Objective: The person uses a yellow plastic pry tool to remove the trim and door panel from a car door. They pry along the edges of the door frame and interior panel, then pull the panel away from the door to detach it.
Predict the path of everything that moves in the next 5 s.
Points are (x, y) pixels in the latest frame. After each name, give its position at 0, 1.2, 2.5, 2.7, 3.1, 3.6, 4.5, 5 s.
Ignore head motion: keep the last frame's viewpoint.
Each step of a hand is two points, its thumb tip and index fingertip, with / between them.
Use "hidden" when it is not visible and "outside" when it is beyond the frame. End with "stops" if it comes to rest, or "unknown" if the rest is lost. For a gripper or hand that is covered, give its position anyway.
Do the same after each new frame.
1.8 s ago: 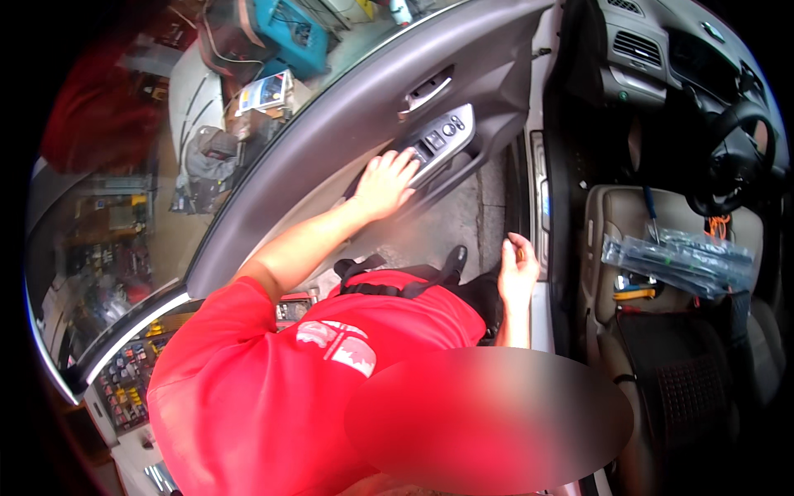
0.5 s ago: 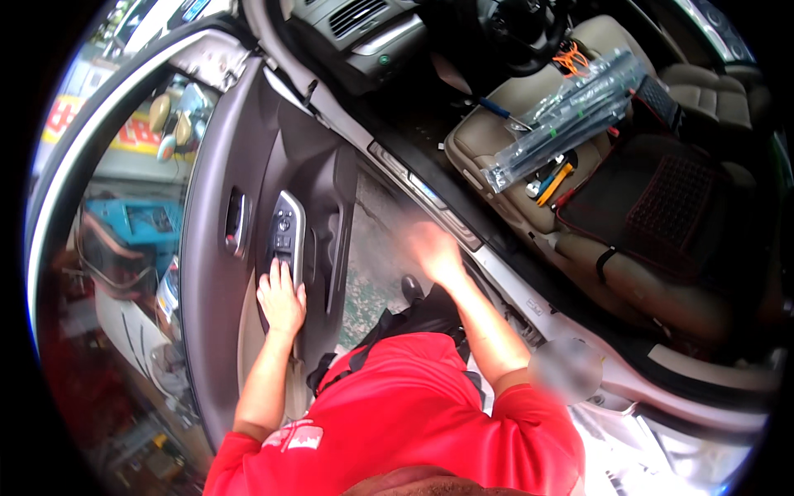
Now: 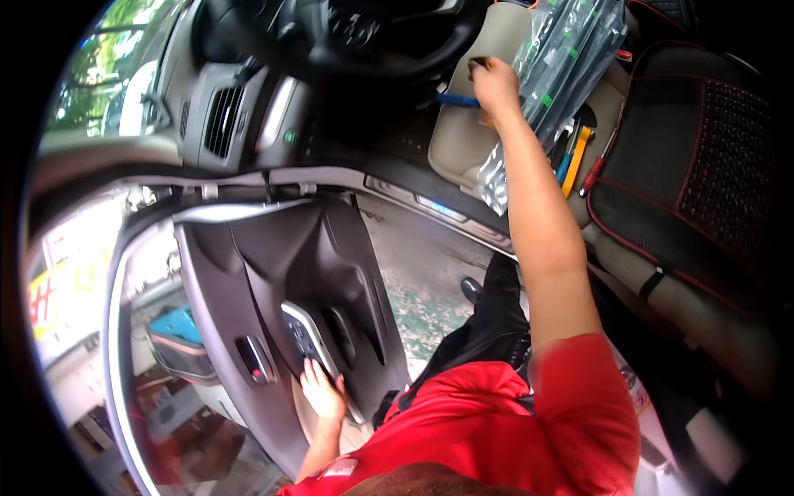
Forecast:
silver car door with gray and beige panel: (285, 347) (285, 369) (313, 371) (313, 363) stops
left hand: (340, 380)/(313, 361) (340, 399)/(313, 374) (353, 360)/(321, 349) (352, 358)/(320, 347) (352, 354)/(320, 342) (351, 353)/(320, 341) (342, 350)/(321, 335) (344, 349)/(322, 334)
right hand: (472, 62)/(472, 62) outside (428, 342)/(426, 335) (446, 357)/(443, 350) (465, 348)/(461, 341) (472, 352)/(469, 343) (454, 350)/(450, 345) (455, 357)/(451, 349)

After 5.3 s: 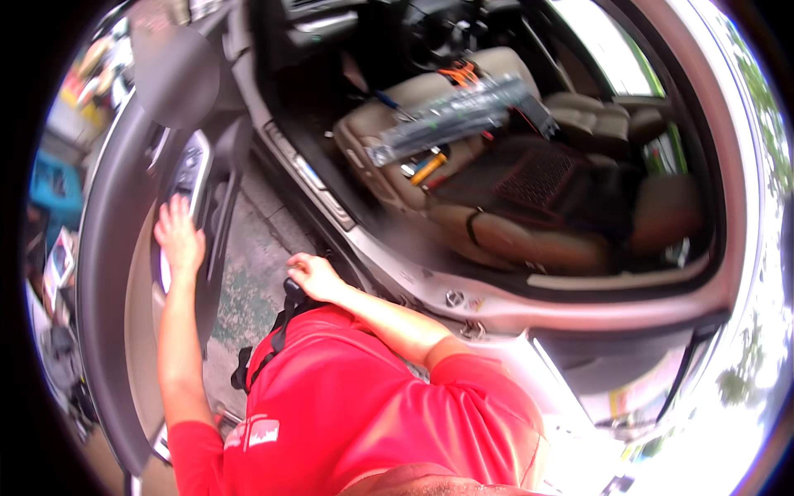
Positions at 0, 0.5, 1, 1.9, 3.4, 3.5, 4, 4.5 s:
left hand: (196, 234)/(181, 197) (189, 231)/(178, 195) (191, 231)/(180, 195) (191, 230)/(179, 195) (195, 228)/(183, 191) (195, 230)/(181, 195) (194, 259)/(174, 235) (194, 235)/(183, 214)

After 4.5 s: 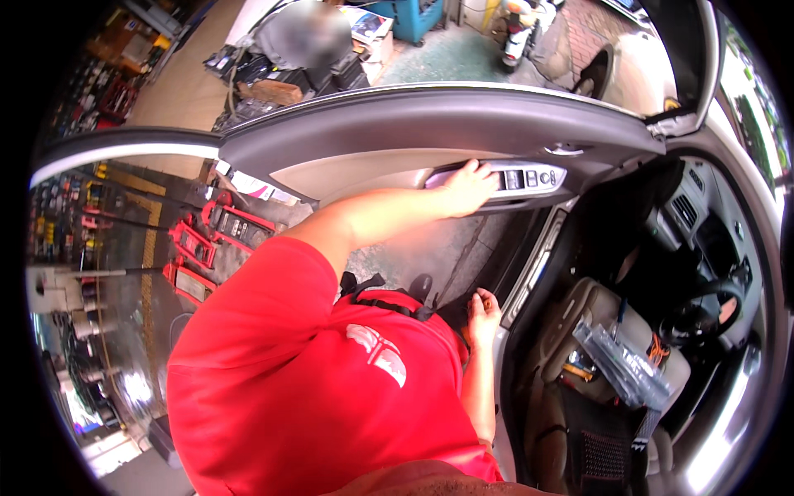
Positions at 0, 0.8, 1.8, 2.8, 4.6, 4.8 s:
left hand: (479, 197)/(492, 180) (487, 200)/(495, 183) (468, 201)/(491, 176) (463, 192)/(488, 170) (478, 199)/(499, 182) (475, 197)/(495, 175)
right hand: (474, 296)/(475, 290) (477, 288)/(478, 283) (465, 287)/(470, 283) (463, 280)/(469, 275) (464, 294)/(468, 289) (468, 276)/(472, 270)

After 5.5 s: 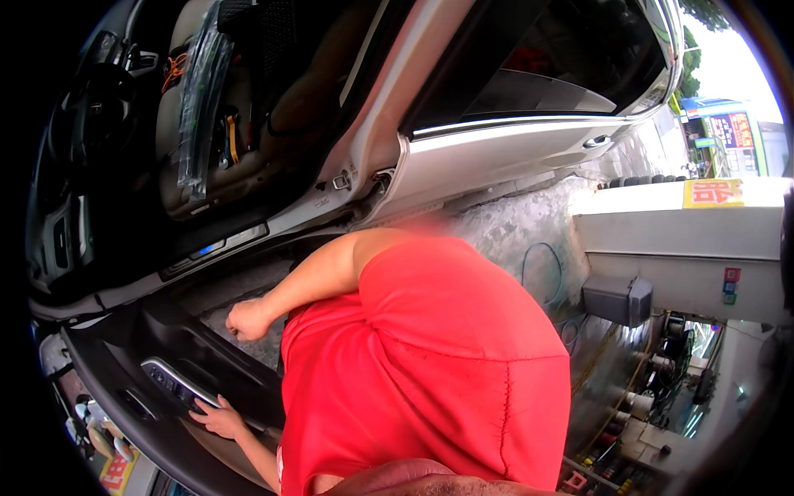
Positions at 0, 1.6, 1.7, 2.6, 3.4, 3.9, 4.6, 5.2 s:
silver car door with gray and beige panel: (167, 397) (181, 431) (183, 432) (253, 493) outside outside outside outside
yellow plastic pry tool: (232, 139) (242, 183) (241, 182) (221, 290) (281, 445) hidden hidden (162, 467)
left hand: (215, 398)/(192, 398) (288, 418)/(267, 431) (293, 419)/(272, 433) outside outside outside outside outside
right hand: (242, 338)/(237, 335) (214, 174)/(211, 184) (214, 169)/(210, 179) (198, 290)/(206, 299) (266, 458)/(266, 456) unknown

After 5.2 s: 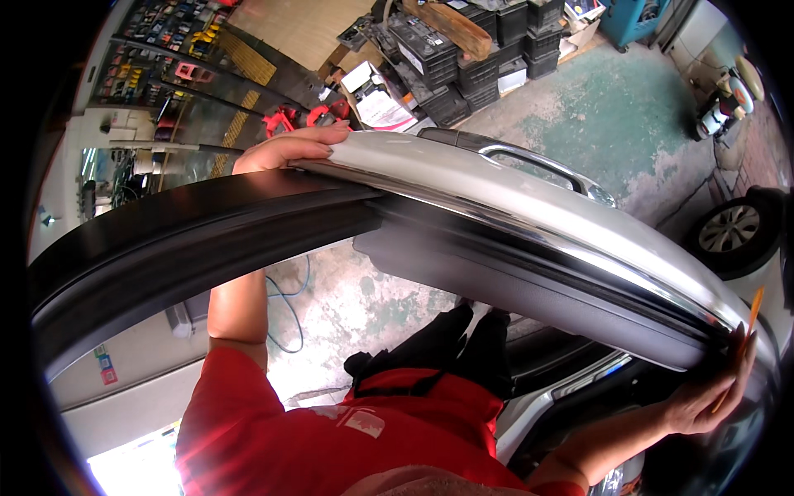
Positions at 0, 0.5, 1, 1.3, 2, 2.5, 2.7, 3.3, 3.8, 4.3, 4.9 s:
silver car door with gray and beige panel: (546, 267) (544, 266) (549, 275) (543, 288) (576, 327) (638, 324) (651, 323) (653, 354) (647, 341) (586, 343) (578, 337)
yellow plastic pry tool: (752, 320) (746, 313) (742, 315) (700, 258) (643, 271) (623, 219) (624, 207) hidden hidden hidden hidden
left hand: (333, 191)/(324, 150) (318, 170)/(324, 142) (289, 183)/(322, 162) (322, 193)/(321, 164) (303, 186)/(318, 150) (282, 161)/(337, 115) (340, 147)/(385, 129) (488, 259)/(516, 197) (494, 258)/(514, 198) (524, 270)/(529, 211) (485, 301)/(499, 204)
right hand: (734, 388)/(751, 350) (733, 349)/(745, 323) (733, 356)/(746, 333) (658, 302)/(672, 279) (619, 268)/(635, 255) (578, 258)/(625, 227) (616, 230)/(637, 213) (621, 232)/(663, 216) (600, 231)/(619, 228) (618, 226)/(632, 223) (623, 219)/(636, 212)

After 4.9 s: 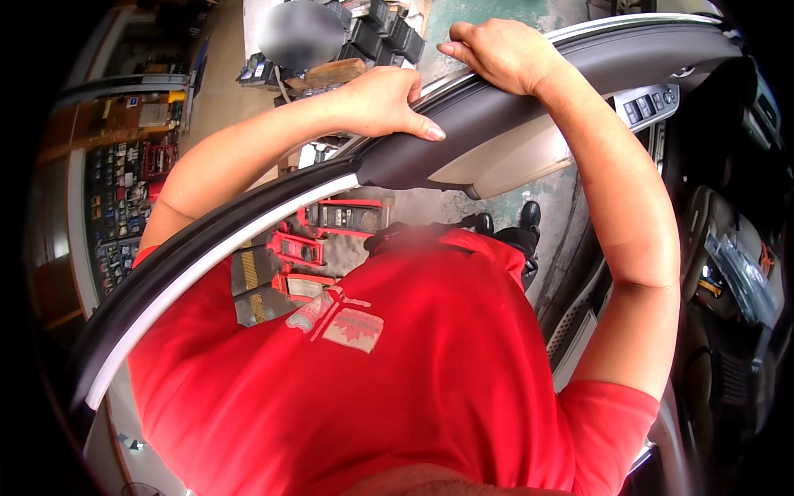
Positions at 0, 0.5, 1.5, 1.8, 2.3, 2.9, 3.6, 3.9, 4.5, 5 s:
silver car door with gray and beige panel: (515, 118) (561, 104) (533, 58) (529, 55) (546, 66) (562, 94) (477, 149) (482, 199) (564, 254) (582, 212)
yellow plastic pry tool: hidden outside (706, 255) (703, 260) (703, 260) (703, 260) (703, 260) (703, 260) hidden hidden
flat metal pry bar with red ends: hidden hidden hidden (702, 280) (713, 288) (677, 377) (497, 246) (566, 349) (605, 441) (398, 436)
left hand: (436, 143)/(403, 104) (406, 127)/(386, 97) (391, 178)/(377, 173) (403, 174)/(386, 167) (398, 150)/(379, 137) (332, 90)/(320, 70) (398, 115)/(403, 77) (485, 166)/(529, 162) (511, 261)/(544, 290) (549, 289)/(576, 326)
right hand: (443, 47)/(461, 42) (507, 50)/(530, 31) (701, 267)/(705, 271) (702, 268)/(699, 275) (711, 288)/(710, 287) (666, 359)/(664, 343) (498, 252)/(475, 220) (524, 324)/(508, 287) (573, 402)/(583, 388) (408, 403)/(423, 409)

